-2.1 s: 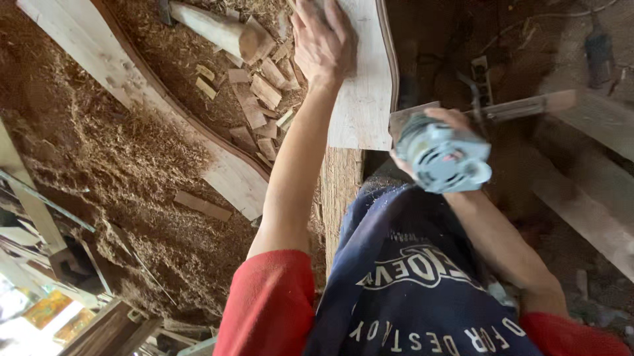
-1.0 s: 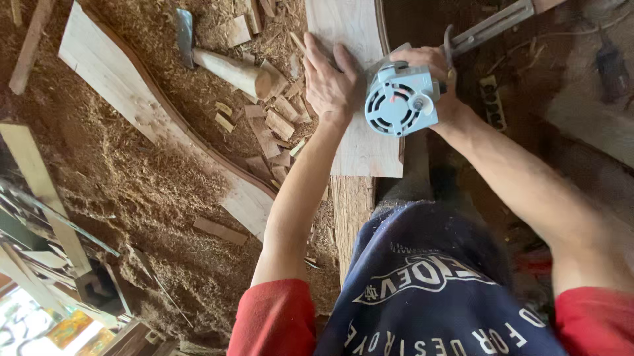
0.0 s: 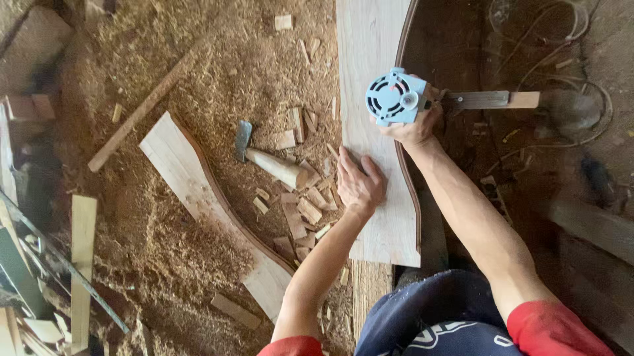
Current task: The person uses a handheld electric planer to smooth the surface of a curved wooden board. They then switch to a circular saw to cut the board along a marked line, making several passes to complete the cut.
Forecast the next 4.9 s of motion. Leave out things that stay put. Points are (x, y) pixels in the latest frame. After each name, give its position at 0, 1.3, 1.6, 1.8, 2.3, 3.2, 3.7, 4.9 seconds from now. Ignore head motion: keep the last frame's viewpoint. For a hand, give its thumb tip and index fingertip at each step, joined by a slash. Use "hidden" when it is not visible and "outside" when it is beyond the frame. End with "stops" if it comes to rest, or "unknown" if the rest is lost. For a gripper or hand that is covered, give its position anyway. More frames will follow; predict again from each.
light blue handheld trim router with guide: (398, 99) hidden hidden outside (577, 141) (589, 192) (574, 171) (436, 261)
pale wooden board with curved edge: (371, 124) (368, 62) (367, 68) (354, 68) (371, 83) (380, 96) (357, 71) (384, 152)
left hand: (367, 157)/(339, 146) (363, 147)/(335, 139) (360, 148)/(332, 140) (367, 142)/(330, 131) (410, 133)/(355, 106) (384, 107)/(367, 90) (372, 76)/(348, 52) (364, 146)/(336, 134)

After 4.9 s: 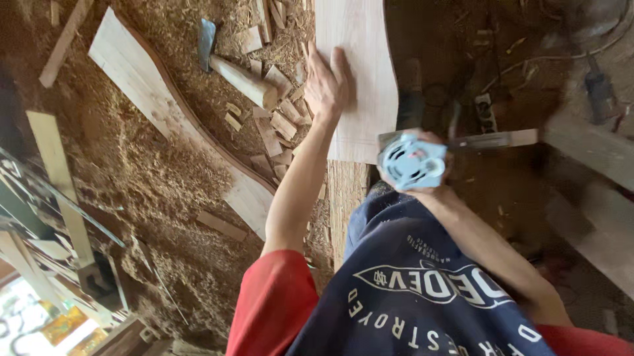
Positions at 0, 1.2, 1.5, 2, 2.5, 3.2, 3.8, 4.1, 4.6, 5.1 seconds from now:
light blue handheld trim router with guide: (411, 161) (410, 123) (415, 111) (412, 82) (408, 59) (402, 18) outside (408, 3) (408, 164) (418, 128)
pale wooden board with curved edge: (362, 54) (358, 28) (358, 28) (358, 32) (359, 36) (360, 46) (364, 42) (362, 39) (361, 53) (362, 50)
left hand: (338, 47)/(307, 36) (343, 50)/(314, 50) (345, 51)/(318, 50) (345, 49)/(318, 48) (348, 54)/(321, 54) (350, 56)/(322, 54) (349, 59)/(323, 56) (351, 59)/(326, 55) (346, 62)/(321, 59) (351, 66)/(323, 60)
right hand: (383, 165)/(414, 143) (393, 113)/(403, 94) (400, 105)/(404, 81) (378, 98)/(402, 53) (373, 73)/(393, 39) (370, 43)/(392, 2) (366, 7)/outside (383, 44)/(400, 10) (387, 160)/(413, 143) (386, 126)/(414, 91)

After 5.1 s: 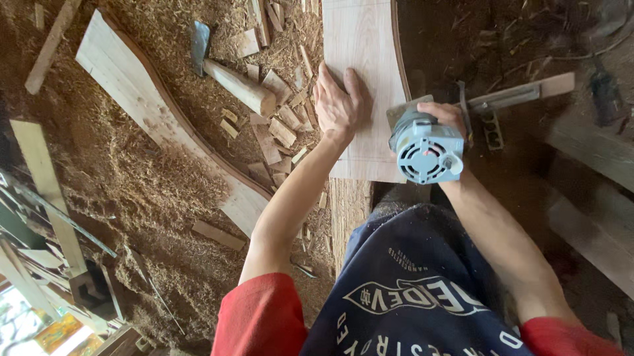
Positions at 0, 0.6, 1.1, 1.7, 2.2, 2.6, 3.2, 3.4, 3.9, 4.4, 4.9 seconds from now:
light blue handheld trim router with guide: (426, 146) (411, 94) (418, 88) (422, 211) (431, 162) (408, 52) outside outside outside outside outside
pale wooden board with curved edge: (363, 51) (361, 63) (371, 109) (380, 95) (368, 42) outside outside outside outside outside outside
right hand: (391, 142)/(423, 108) (388, 87)/(415, 49) (403, 112)/(425, 75) (419, 212)/(437, 189) (416, 160)/(432, 134) (386, 51)/(410, 14) outside outside outside outside outside

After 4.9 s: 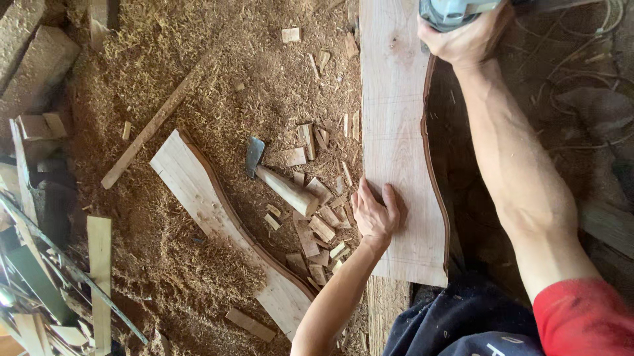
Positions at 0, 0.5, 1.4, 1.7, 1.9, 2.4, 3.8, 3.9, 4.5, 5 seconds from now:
light blue handheld trim router with guide: (454, 12) (466, 10) (459, 38) (471, 4) outside outside outside outside outside outside
pale wooden board with curved edge: (392, 119) (395, 109) (395, 118) (395, 113) (395, 107) (394, 106) (394, 108) (394, 109) (398, 103) (397, 97)
left hand: (386, 185)/(361, 175) (387, 164)/(360, 155) (382, 126)/(363, 124) (383, 122)/(364, 117) (385, 120)/(359, 112) (388, 122)/(357, 113) (389, 128)/(358, 121) (389, 128)/(358, 122) (394, 128)/(361, 117) (393, 124)/(361, 114)
right hand: (434, 25)/outside (432, 28)/outside (417, 58)/(460, 27) (430, 19)/outside outside outside unknown

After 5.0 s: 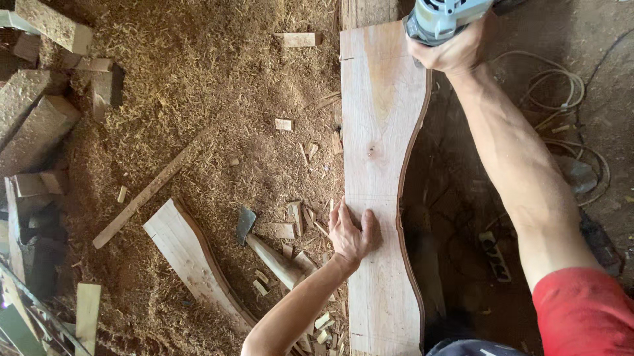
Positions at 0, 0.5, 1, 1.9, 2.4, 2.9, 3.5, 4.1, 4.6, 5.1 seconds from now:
light blue handheld trim router with guide: (446, 19) (432, 4) (440, 61) (494, 72) (549, 276) (490, 341) (423, 342) (423, 317) (419, 297) (409, 269)
pale wooden board with curved edge: (373, 185) (369, 180) (370, 179) (373, 181) (379, 279) (381, 266) (369, 213) (369, 235) (371, 234) (372, 243)
left hand: (368, 212)/(341, 196) (366, 205)/(340, 194) (366, 206)/(342, 193) (370, 203)/(342, 192) (498, 285)/(474, 251) (360, 276)/(341, 266) (360, 292)/(344, 282) (358, 299)/(343, 290) (360, 302)/(345, 291) (360, 304)/(346, 291)
right hand: (413, 36)/(443, 0) (400, 27)/outside (399, 61)/(434, 21) (448, 108)/(489, 71) (510, 301)/(544, 271) (453, 355)/(472, 335) (399, 325)/(411, 309) (402, 304)/(408, 291) (402, 291)/(409, 272) (384, 255)/(396, 244)

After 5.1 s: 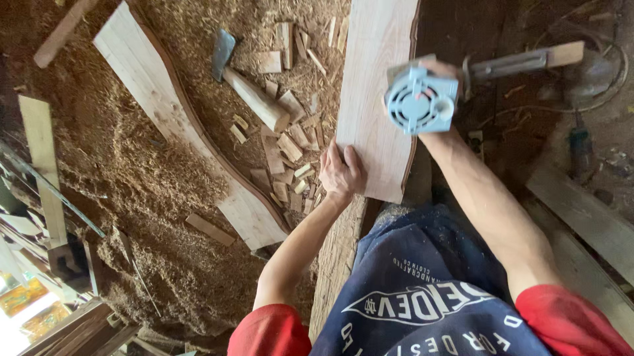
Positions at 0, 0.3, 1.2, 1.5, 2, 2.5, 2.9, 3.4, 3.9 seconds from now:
light blue handheld trim router with guide: (421, 100) (424, 58) (424, 115) (433, 45) (566, 45) outside (624, 10) outside hidden
pale wooden board with curved edge: (376, 74) (376, 101) (379, 60) (386, 6) outside outside stops
left hand: (348, 147)/(332, 137) (349, 153)/(331, 142) (350, 153)/(331, 142) (350, 146)/(330, 137) (378, 73)/(351, 53) outside outside outside outside
right hand: (394, 81)/(411, 69) (394, 57)/(410, 51) (396, 106)/(414, 90) (391, 49)/(421, 22) (485, 83)/(549, 20) (552, 129)/(622, 44) (547, 76)/outside outside outside

